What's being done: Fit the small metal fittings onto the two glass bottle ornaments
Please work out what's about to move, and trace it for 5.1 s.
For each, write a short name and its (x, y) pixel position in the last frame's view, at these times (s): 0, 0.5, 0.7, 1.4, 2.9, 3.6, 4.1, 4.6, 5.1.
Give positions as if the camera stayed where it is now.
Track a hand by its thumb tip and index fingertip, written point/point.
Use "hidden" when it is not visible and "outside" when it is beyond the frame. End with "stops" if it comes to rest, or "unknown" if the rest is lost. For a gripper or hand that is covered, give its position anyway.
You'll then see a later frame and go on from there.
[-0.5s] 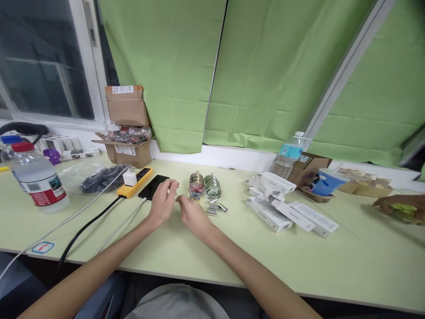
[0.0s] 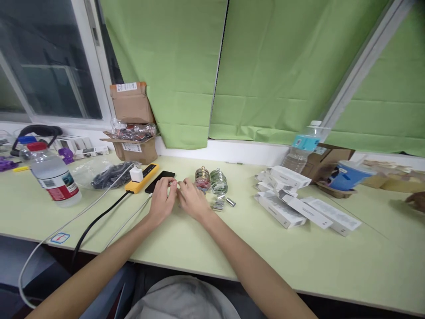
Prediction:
small silver metal fitting: hidden (181, 198) (181, 198) (176, 214) (176, 211) (176, 211) (176, 211) (176, 211) hidden
small silver metal fitting: hidden hidden hidden hidden (234, 216) hidden hidden (197, 214) hidden
left hand: (175, 185)/(177, 184) (193, 208)/(185, 192) (190, 209)/(183, 192) (176, 221)/(176, 209) (172, 219)/(176, 212) (173, 219)/(176, 211) (172, 220)/(176, 212) (174, 220)/(176, 210) (201, 210)/(187, 187)
right hand: (179, 190)/(177, 185) (238, 191)/(234, 194) (244, 186)/(238, 192) (236, 186)/(231, 193) (226, 197)/(227, 195) (231, 221)/(234, 221) (225, 213)/(225, 212) (204, 220)/(201, 212) (232, 191)/(231, 194)

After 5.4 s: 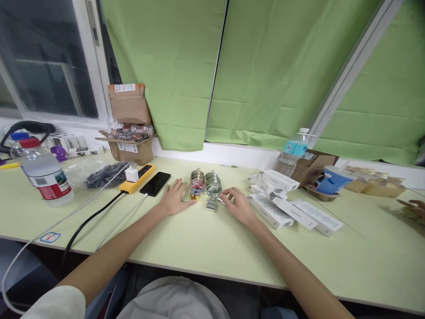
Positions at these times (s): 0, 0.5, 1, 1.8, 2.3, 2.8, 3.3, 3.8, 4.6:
left hand: (195, 202)/(188, 185) (184, 196)/(185, 198) (177, 193)/(180, 194) (171, 189)/(177, 191) (161, 175)/(168, 173) (177, 191)/(179, 189) (180, 195)/(181, 193) (179, 194)/(176, 197) (177, 193)/(180, 191)
right hand: (222, 196)/(222, 197) (220, 198)/(219, 200) (220, 199)/(218, 200) (219, 199)/(218, 200) (220, 202)/(217, 199) (223, 197)/(221, 196) (220, 201)/(220, 199) stops

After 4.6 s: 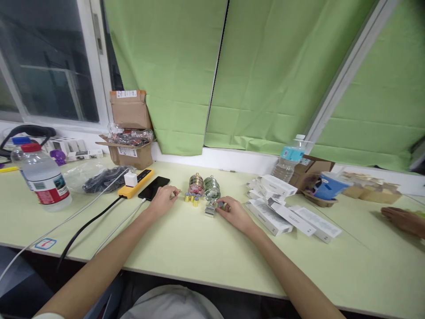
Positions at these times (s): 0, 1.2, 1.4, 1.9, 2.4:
small silver metal fitting: (177, 194) (180, 187) (194, 172) (211, 173) (214, 174)
left hand: (177, 197)/(179, 196) (186, 187)/(188, 187) (202, 174)/(204, 174) (214, 171)/(214, 172) (214, 176)/(217, 173)

